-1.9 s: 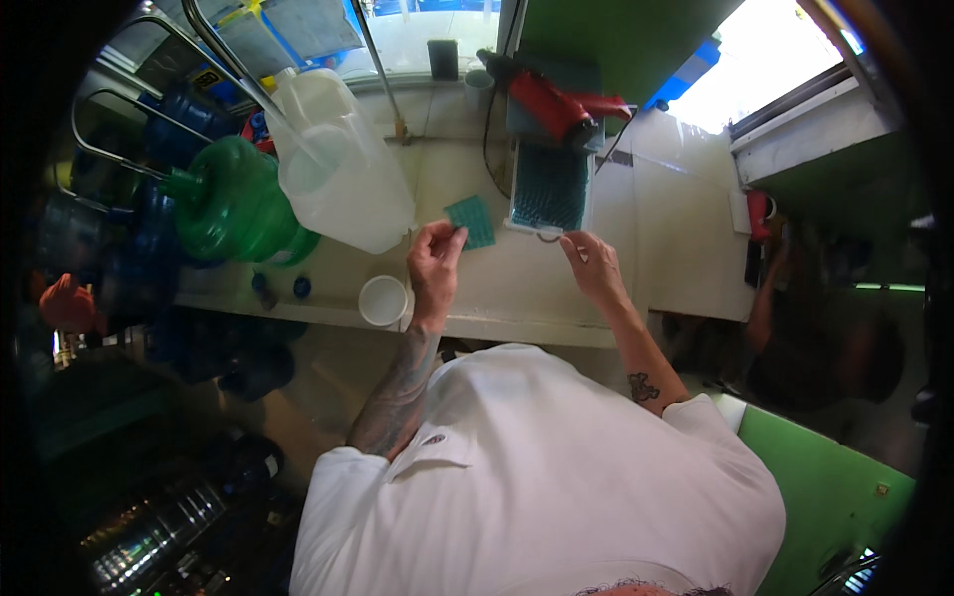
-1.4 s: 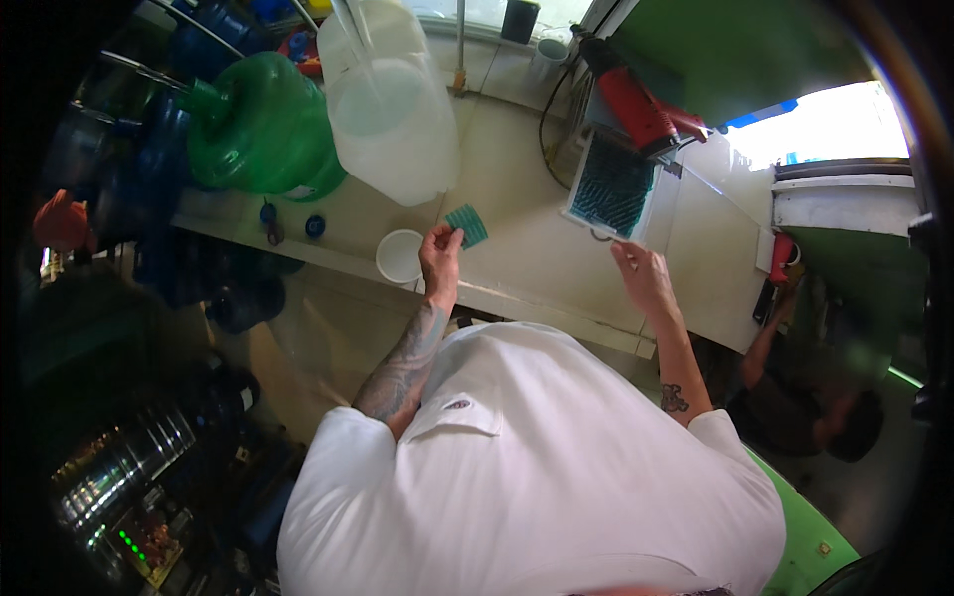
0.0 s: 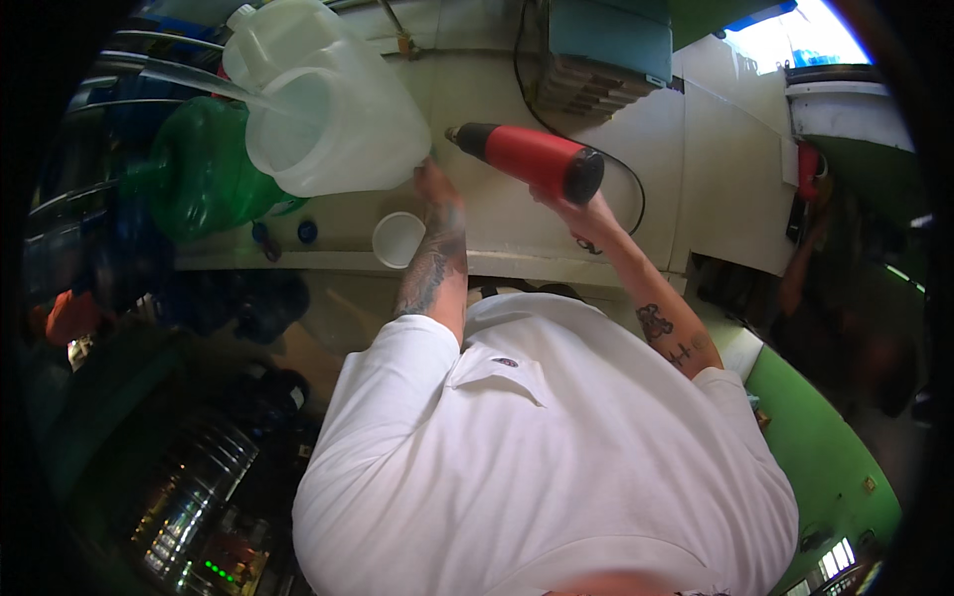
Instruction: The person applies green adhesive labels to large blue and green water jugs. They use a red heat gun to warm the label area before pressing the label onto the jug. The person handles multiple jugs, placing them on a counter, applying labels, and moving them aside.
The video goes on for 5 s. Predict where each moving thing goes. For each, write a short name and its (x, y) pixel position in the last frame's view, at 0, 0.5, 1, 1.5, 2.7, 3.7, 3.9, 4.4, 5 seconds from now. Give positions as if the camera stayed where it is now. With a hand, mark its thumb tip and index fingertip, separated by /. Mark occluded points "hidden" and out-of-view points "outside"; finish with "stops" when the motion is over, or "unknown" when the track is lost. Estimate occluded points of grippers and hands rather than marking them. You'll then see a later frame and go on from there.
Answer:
red heat gun: (534, 159) (519, 164) (522, 169) (545, 159) (622, 22) (622, 22) (622, 22) (617, 17) (592, 22)
small green seal label: hidden hidden hidden hidden hidden hidden (545, 126) (284, 148) (246, 20)
small drawer of green labels: hidden hidden hidden hidden (592, 113) (596, 133) (596, 133) hidden hidden
left hand: (423, 152)/(425, 156) (427, 150)/(423, 149) (410, 174)/(421, 161) (428, 161)/(435, 152) (446, 222)/(455, 211) (527, 166)/(524, 147) (544, 144)/(545, 134) (295, 160)/(280, 154) (250, 20)/(251, 23)
right hand: (534, 193)/(540, 168) (518, 197)/(520, 187) (518, 201)/(519, 196) (561, 205)/(570, 190) (596, 148)/(598, 130) (569, 140)/(577, 107) (604, 144)/(608, 125) (674, 56)/(677, 30) (624, 70)/(629, 34)

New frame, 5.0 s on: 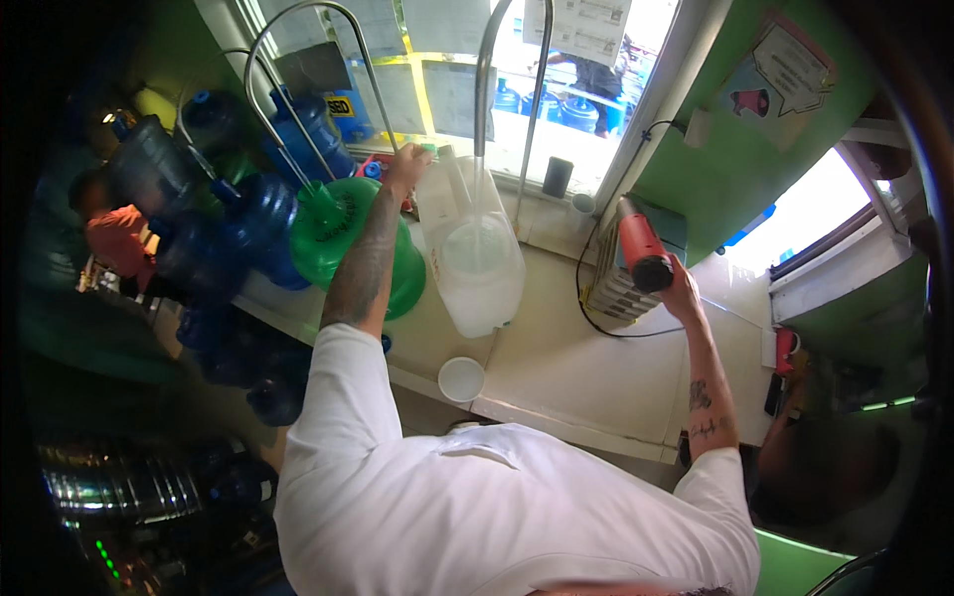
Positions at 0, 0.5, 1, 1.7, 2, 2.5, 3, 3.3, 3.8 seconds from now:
red heat gun: (642, 247) (619, 197) (564, 166) (558, 171) (563, 172) (566, 184) (659, 256) (697, 293) (682, 294)
small green seal label: (428, 150) (456, 147) (457, 153) (458, 152) (458, 152) (452, 154) hidden hidden hidden
left hand: (431, 153)/(428, 154) (454, 142)/(459, 136) (454, 152)/(457, 146) (443, 143)/(435, 137) (442, 138)/(443, 139) (470, 141)/(464, 148) (473, 150)/(471, 151) (466, 158)/(460, 161) (474, 141)/(471, 127)
right hand: (652, 281)/(659, 256) (636, 236)/(626, 230) (589, 191)/(575, 200) (578, 194)/(564, 203) (581, 195)/(566, 206) (575, 212)/(565, 221) (664, 295)/(654, 290) (695, 331)/(689, 325) (682, 322)/(695, 302)

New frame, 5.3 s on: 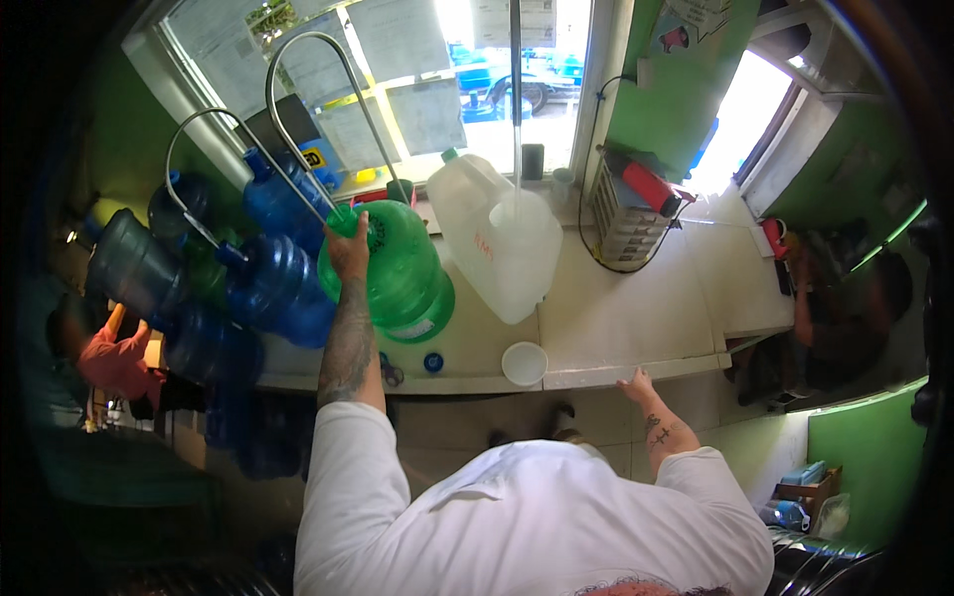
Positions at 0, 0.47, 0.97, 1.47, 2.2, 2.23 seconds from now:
right hand: (617, 382)/(638, 367) (596, 388)/(630, 375) stops

